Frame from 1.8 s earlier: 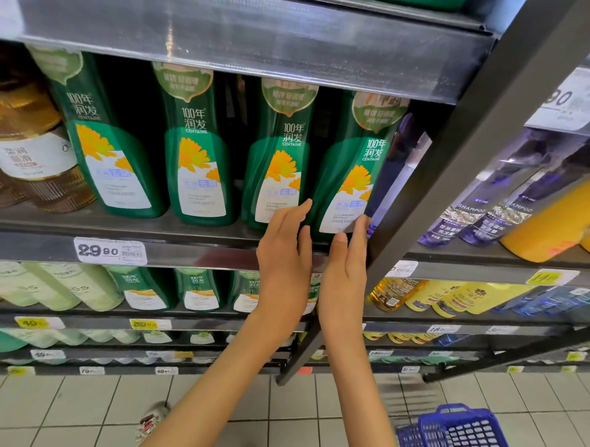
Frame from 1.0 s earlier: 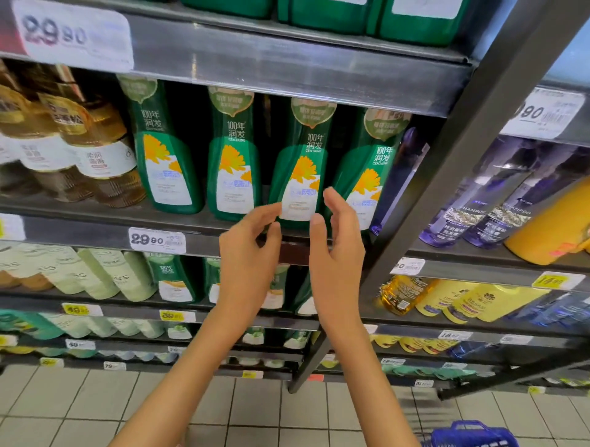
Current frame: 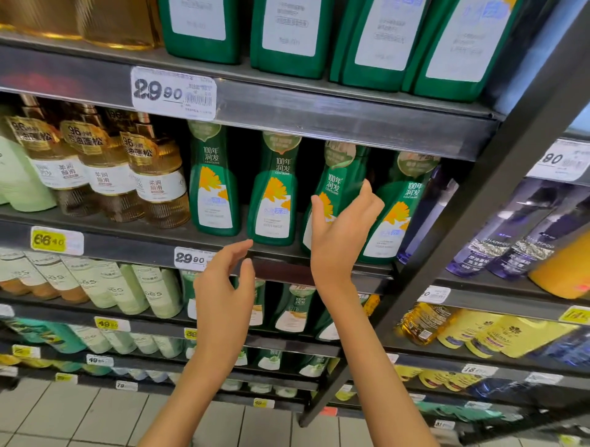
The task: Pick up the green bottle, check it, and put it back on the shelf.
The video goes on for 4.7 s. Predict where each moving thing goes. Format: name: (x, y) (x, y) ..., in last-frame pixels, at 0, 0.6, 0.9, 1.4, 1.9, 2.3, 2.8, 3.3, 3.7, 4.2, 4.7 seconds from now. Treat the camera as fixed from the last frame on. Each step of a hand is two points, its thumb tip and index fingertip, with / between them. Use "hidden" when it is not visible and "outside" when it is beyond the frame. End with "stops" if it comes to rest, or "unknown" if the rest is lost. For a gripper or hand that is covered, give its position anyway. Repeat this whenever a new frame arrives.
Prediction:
green shampoo bottle: (333, 195) (330, 281) (305, 317) (293, 310) (294, 317) (287, 313) (274, 326) (257, 336) (248, 388) (275, 346) (332, 239)
left hand: (247, 259)/(252, 239) (303, 313)/(305, 307) (291, 359)/(300, 341) (294, 363)/(276, 324) (289, 375)/(278, 330) (305, 383)/(295, 337) (270, 362)/(271, 332) (258, 382)/(256, 343) (251, 390)/(254, 391) (273, 382)/(270, 352) (313, 272)/(304, 244)
right hand: (316, 194)/(364, 179) (328, 271)/(328, 264) (317, 301)/(303, 296) (292, 304)/(280, 284) (298, 296)/(280, 290) (312, 292)/(285, 287) (272, 338)/(272, 299) (260, 373)/(260, 336) (247, 374)/(242, 389) (281, 385)/(278, 348) (323, 268)/(322, 247)

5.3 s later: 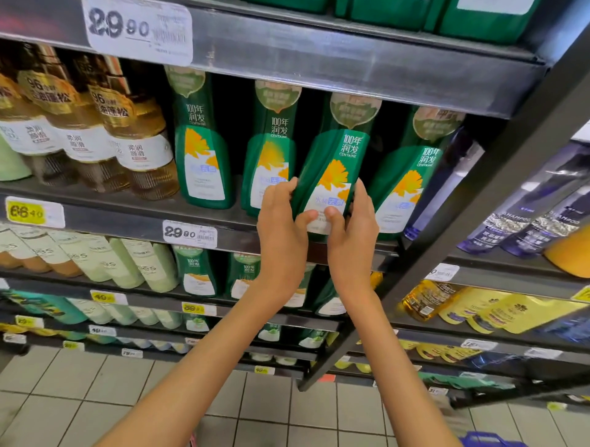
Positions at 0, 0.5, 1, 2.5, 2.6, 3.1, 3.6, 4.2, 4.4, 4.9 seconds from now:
green shampoo bottle: (271, 147) (271, 147) (271, 147) (271, 147) (271, 147) (271, 147) (268, 152) (264, 199) (261, 258) (263, 306)
left hand: (309, 207)/(295, 180) (308, 215)/(293, 188) (305, 223)/(290, 198) (299, 219)/(295, 200) (291, 231)/(292, 215) (210, 230)/(210, 214) (217, 246)/(221, 228) (231, 265)/(221, 236) (255, 311)/(254, 286) (256, 360)/(257, 327)
right hand: (334, 205)/(354, 176) (331, 208)/(357, 176) (332, 235)/(347, 205) (345, 239)/(349, 216) (325, 237)/(329, 218) (256, 133)/(286, 126) (255, 147)/(301, 128) (252, 187)/(278, 182) (248, 244)/(265, 238) (259, 291)/(255, 276)

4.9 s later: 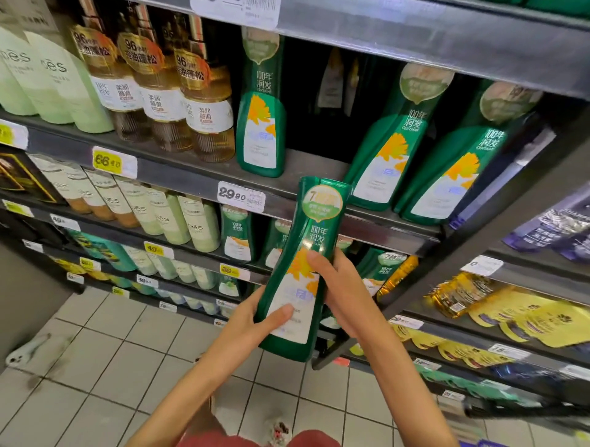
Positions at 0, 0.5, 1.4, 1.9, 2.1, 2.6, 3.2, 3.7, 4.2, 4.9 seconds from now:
green shampoo bottle: (302, 267) (296, 268) (298, 270) (285, 282) (274, 277) (266, 290) (243, 268) (312, 156) (320, 133) (324, 133)
left hand: (293, 311)/(295, 286) (304, 339)/(298, 283) (311, 348)/(319, 310) (279, 318)/(285, 295) (270, 315)/(275, 291) (269, 336)/(265, 306) (248, 314)/(242, 285) (298, 194)/(304, 173) (300, 170)/(298, 134) (300, 184)/(287, 152)
right hand: (302, 251)/(298, 240) (314, 250)/(299, 252) (310, 237)/(283, 235) (279, 286)/(277, 266) (269, 301)/(270, 277) (266, 319)/(261, 288) (255, 291)/(247, 280) (309, 189)/(315, 171) (319, 161)/(336, 144) (311, 206)/(334, 178)

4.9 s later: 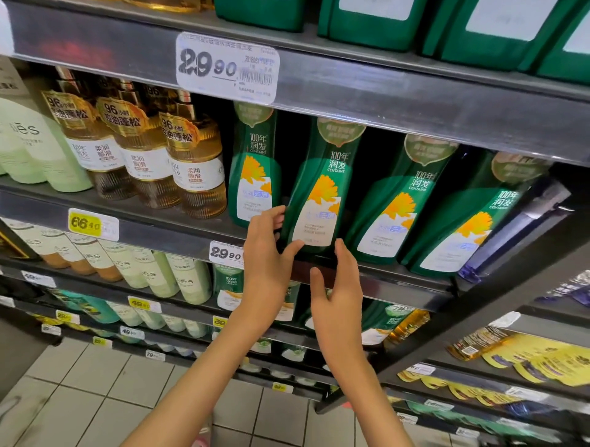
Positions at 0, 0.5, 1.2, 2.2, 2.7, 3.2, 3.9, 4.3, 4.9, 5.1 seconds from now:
green shampoo bottle: (254, 167) (254, 167) (254, 167) (254, 167) (246, 169) (182, 262) (155, 258) (170, 282) (174, 307) (181, 293)
left hand: (299, 240)/(284, 207) (295, 238)/(285, 217) (294, 238)/(277, 211) (228, 214)/(220, 191) (176, 217)/(176, 192) (144, 285)/(181, 286) (161, 331)/(146, 287) (119, 317)/(157, 269) (135, 355)/(170, 325) (144, 349)/(182, 309)
right hand: (313, 267)/(336, 234) (324, 263)/(333, 232) (323, 262)/(338, 231) (257, 188)/(286, 154) (250, 160)/(261, 167) (194, 241)/(216, 232) (130, 245)/(180, 218) (179, 250)/(199, 229) (189, 282)/(204, 265) (192, 286)/(215, 255)

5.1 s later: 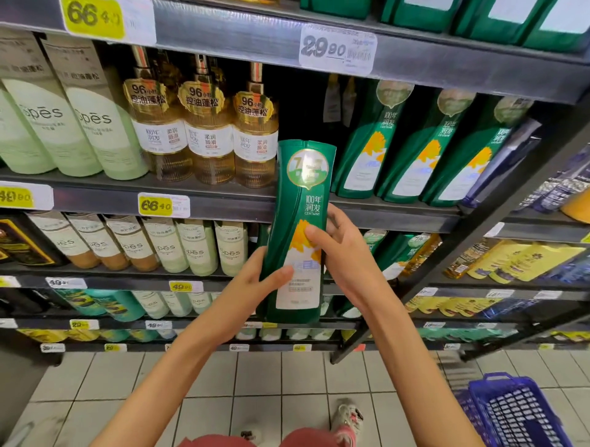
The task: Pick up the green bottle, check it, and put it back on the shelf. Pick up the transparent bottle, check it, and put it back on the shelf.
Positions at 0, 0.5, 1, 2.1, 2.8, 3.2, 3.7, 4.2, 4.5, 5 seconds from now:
green shampoo bottle: (300, 232) (282, 233) (299, 254) (314, 182) (314, 141) (314, 141) (314, 140) (314, 137) stops
left hand: (295, 270)/(299, 246) (281, 279)/(285, 242) (288, 244)/(316, 250) (299, 218)/(303, 199) (296, 176)/(296, 145) (303, 188)/(284, 155) (297, 187)/(277, 160) (299, 185)/(280, 165) (289, 185)/(280, 162) (230, 186)/(235, 174)
right hand: (303, 227)/(305, 205) (291, 265)/(287, 231) (311, 240)/(290, 250) (314, 208)/(330, 183) (313, 166)/(337, 141) (314, 170)/(328, 152) (315, 196)/(329, 177) (313, 198)/(327, 171) (316, 200)/(325, 179) (252, 134)/(277, 107)

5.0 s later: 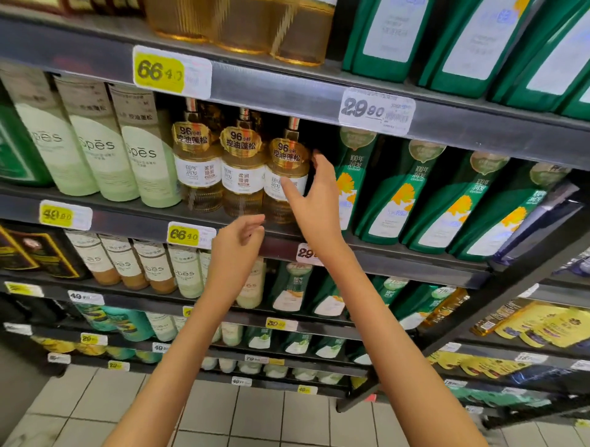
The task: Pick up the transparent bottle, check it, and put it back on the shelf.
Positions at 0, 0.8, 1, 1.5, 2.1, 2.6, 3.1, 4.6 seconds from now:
transparent amber pump bottle: (285, 179) (283, 181) (283, 194) (276, 281) (281, 285) (278, 297) (273, 306) (264, 315)
left hand: (257, 225)/(263, 213) (234, 238)/(239, 227) (243, 238)/(238, 219) (286, 311)/(274, 279) (296, 336)/(275, 291) (258, 308)/(291, 306) (260, 318)/(288, 309) (263, 325)/(264, 304)
right hand: (284, 177)/(310, 154) (267, 169)/(293, 168) (264, 176)/(315, 158) (273, 251)/(283, 242) (269, 269)/(290, 254) (291, 279)/(267, 272) (284, 278)/(263, 278) (266, 318)/(261, 316)

